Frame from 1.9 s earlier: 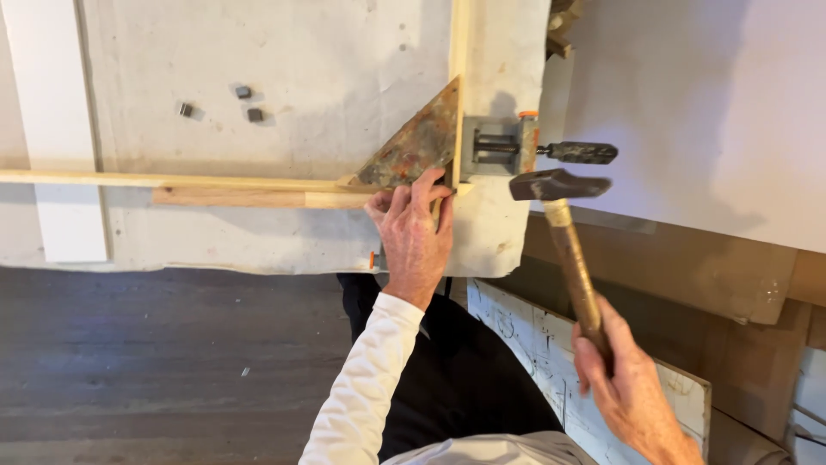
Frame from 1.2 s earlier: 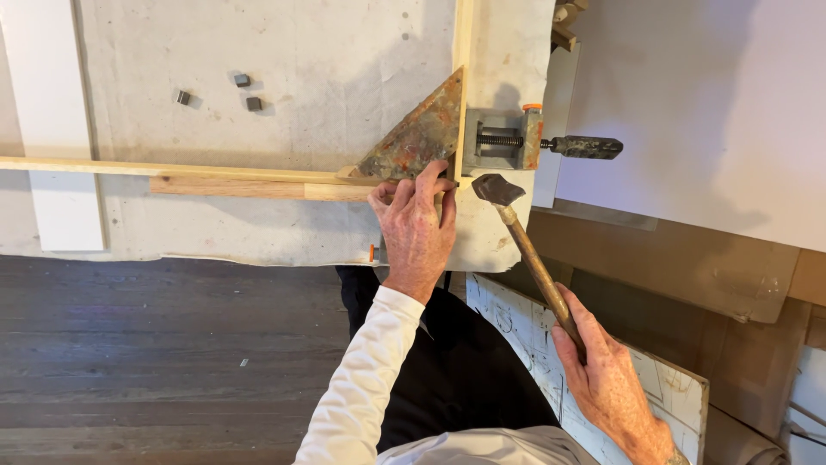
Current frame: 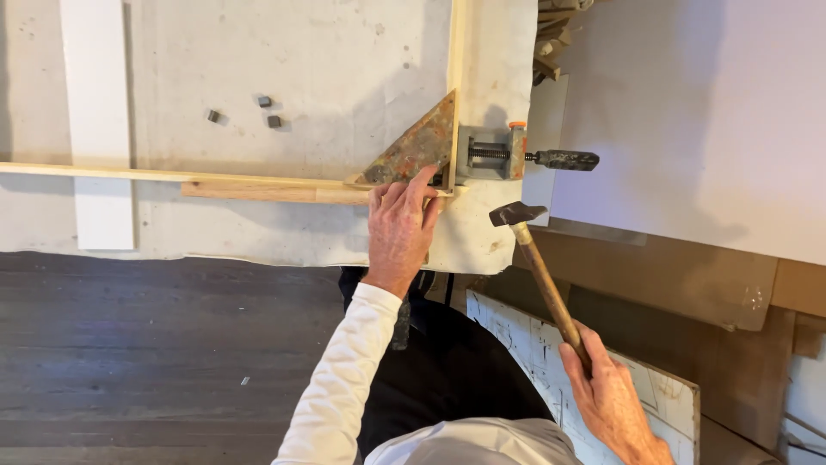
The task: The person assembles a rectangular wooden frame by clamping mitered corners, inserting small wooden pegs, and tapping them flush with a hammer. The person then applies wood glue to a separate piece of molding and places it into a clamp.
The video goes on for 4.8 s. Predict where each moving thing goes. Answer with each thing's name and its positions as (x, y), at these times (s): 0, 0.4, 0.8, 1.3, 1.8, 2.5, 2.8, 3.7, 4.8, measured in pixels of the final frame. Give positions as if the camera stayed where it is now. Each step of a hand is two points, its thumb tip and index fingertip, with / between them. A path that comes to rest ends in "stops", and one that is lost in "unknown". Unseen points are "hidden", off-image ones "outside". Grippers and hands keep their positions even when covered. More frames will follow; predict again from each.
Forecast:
hammer with wooden handle: (542, 278) (509, 253) (539, 240) (592, 273) (520, 236) (495, 239) (494, 243) (582, 237) (534, 263)
left hand: (434, 198)/(434, 170) (444, 210)/(433, 155) (443, 208)/(434, 155) (443, 220)/(435, 155) (444, 219)/(437, 152) (444, 223)/(434, 154) (444, 225)/(435, 156) (439, 218)/(433, 152) (439, 220)/(428, 175)
right hand: (564, 353)/(562, 329) (538, 324)/(541, 290) (557, 328)/(567, 282) (577, 339)/(570, 324) (548, 312)/(553, 285) (528, 304)/(532, 275) (539, 318)/(546, 288) (584, 315)/(581, 287) (550, 331)/(551, 307)

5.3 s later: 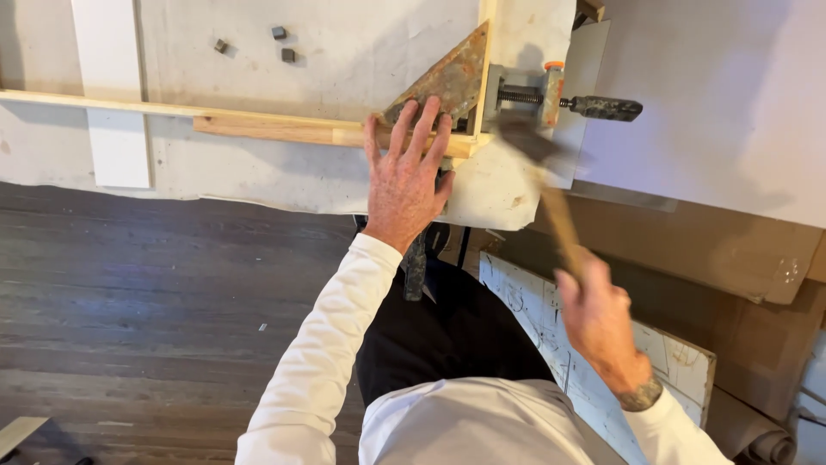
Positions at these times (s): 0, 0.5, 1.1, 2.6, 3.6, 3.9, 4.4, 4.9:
hammer with wooden handle: (558, 213) (636, 195) (236, 219) (257, 160) stops
left hand: (448, 171)/(449, 119) (467, 185)/(477, 133) (354, 340)/(344, 349) (415, 145)/(448, 102) (411, 150)/(445, 107) (416, 147)/(450, 105) (437, 155)/(459, 98) (127, 143)/(274, 45)
right hand: (556, 275)/(570, 253) (613, 280)/(611, 260) (321, 245)/(309, 211) (479, 148)/(531, 138) (474, 134)/(527, 147) (474, 201)/(541, 186) (541, 264)/(503, 234) (205, 443)/(291, 272)

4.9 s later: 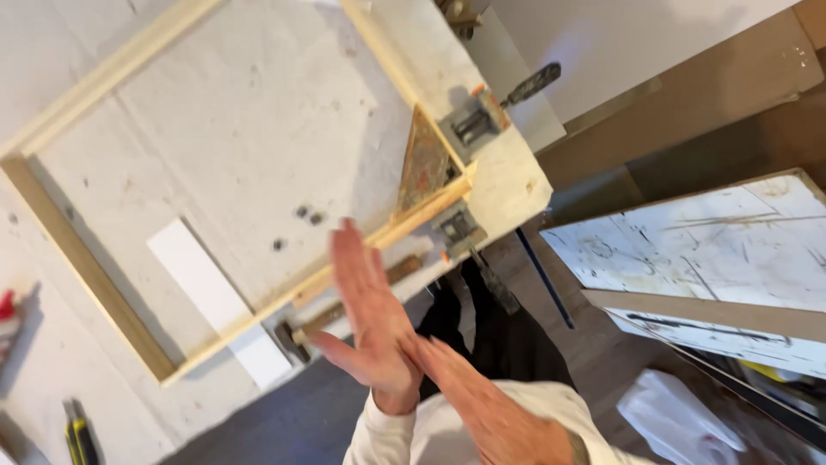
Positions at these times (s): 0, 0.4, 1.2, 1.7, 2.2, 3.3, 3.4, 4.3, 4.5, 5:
rectangular wooden frame: (239, 161) (239, 161) (239, 161) (239, 161) (239, 161) (239, 161) (239, 161) (239, 161) (239, 161) (257, 191)
black-handled metal screw clamp: (502, 105) (502, 105) (518, 106) (519, 105) (521, 104) (525, 104) (524, 105) (521, 109) (520, 107) (532, 98)
black-handled metal screw clamp: (474, 254) (474, 254) (483, 256) (482, 256) (484, 257) (487, 260) (485, 260) (487, 264) (489, 262) (485, 242)
left hand: (310, 342)/(331, 236) (241, 420)/(251, 322) (508, 263)/(515, 294) (528, 277)/(512, 297) (518, 286)/(501, 294) (525, 298)/(508, 303) (522, 301)/(504, 301) (520, 305)/(519, 303) (500, 306)/(534, 289) (444, 213)/(392, 205)
right hand: outside/(426, 351) outside/(367, 415) (530, 117)/(549, 103) (528, 102)/(532, 89) (528, 70)/(570, 109) (536, 72)/(566, 92) (538, 72)/(556, 91) (557, 81)/(550, 83) (559, 95)/(549, 72) (468, 166)/(416, 138)

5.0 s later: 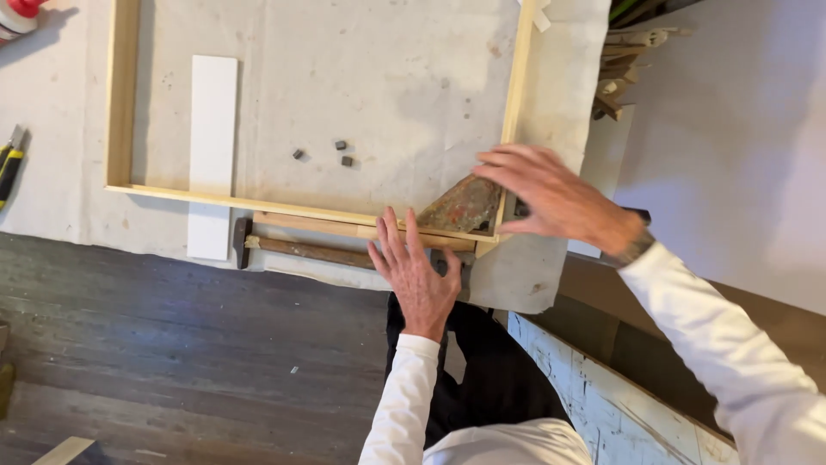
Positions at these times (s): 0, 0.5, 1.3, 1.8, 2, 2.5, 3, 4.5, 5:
rectangular wooden frame: (316, 90) (317, 93) (323, 65) (243, 76) (31, 239) outside outside hidden hidden
paint-stained triangular block: (463, 207) (461, 203) (401, 122) stops
left hand: (446, 249)/(410, 208) (455, 248)/(388, 216) (351, 221)/(347, 216) (253, 284)/(240, 245) outside outside outside unknown
right hand: (498, 232)/(477, 172) (483, 223)/(446, 179) (507, 42)/(533, 26) outside outside outside outside outside/(290, 439) unknown

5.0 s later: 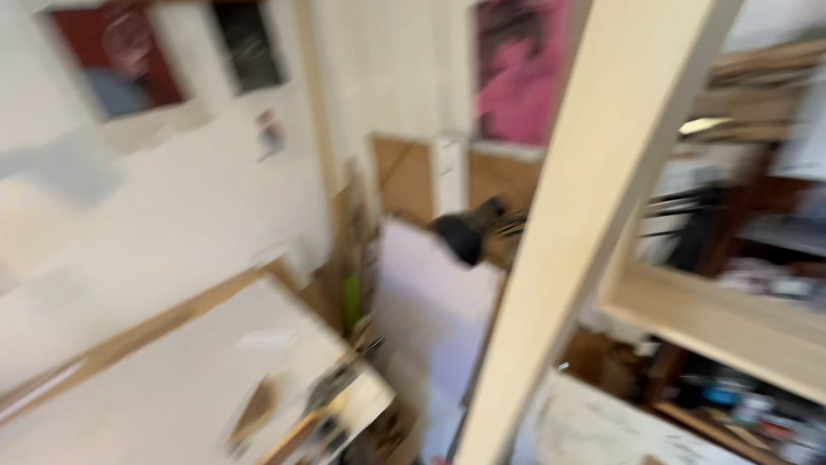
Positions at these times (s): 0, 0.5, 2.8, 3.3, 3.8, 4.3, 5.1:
rectangular wooden frame: hidden (705, 166) outside outside hidden hidden hidden

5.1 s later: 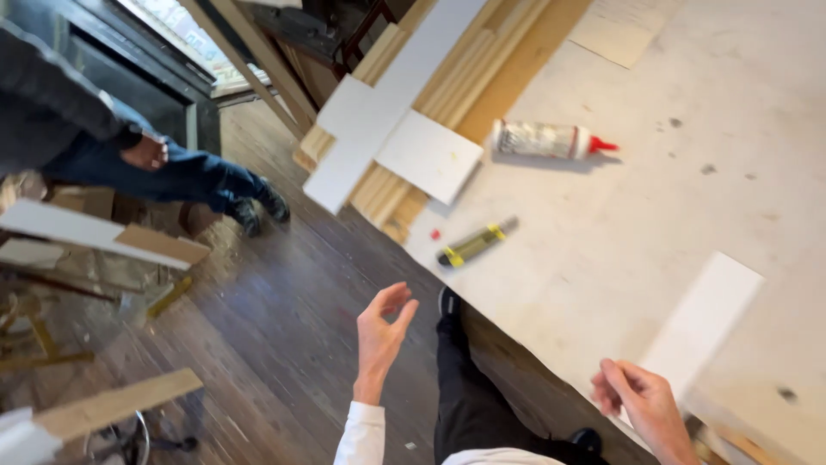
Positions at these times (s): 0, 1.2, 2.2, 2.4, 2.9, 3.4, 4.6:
white cross-shaped board: (381, 123) (370, 95) (355, 84) (360, 84) (389, 109) (395, 127) (395, 127)
bundle of wooden molding strips: (484, 65) (484, 65) (464, 95) (465, 85) (611, 188) (656, 256) (652, 253)
left hand: (416, 303)/(408, 288) (366, 128)/(380, 89) (346, 113)/(361, 77) (348, 118)/(364, 82) (387, 176)/(397, 135) (429, 197)/(432, 158) (593, 312)/(579, 285)
right hand: (607, 372)/(592, 391) (413, 136)/(438, 126) (441, 157)/(442, 158) (437, 141)/(445, 147) (550, 227)/(587, 224) (605, 282)/(641, 288) (633, 304)/(653, 299)

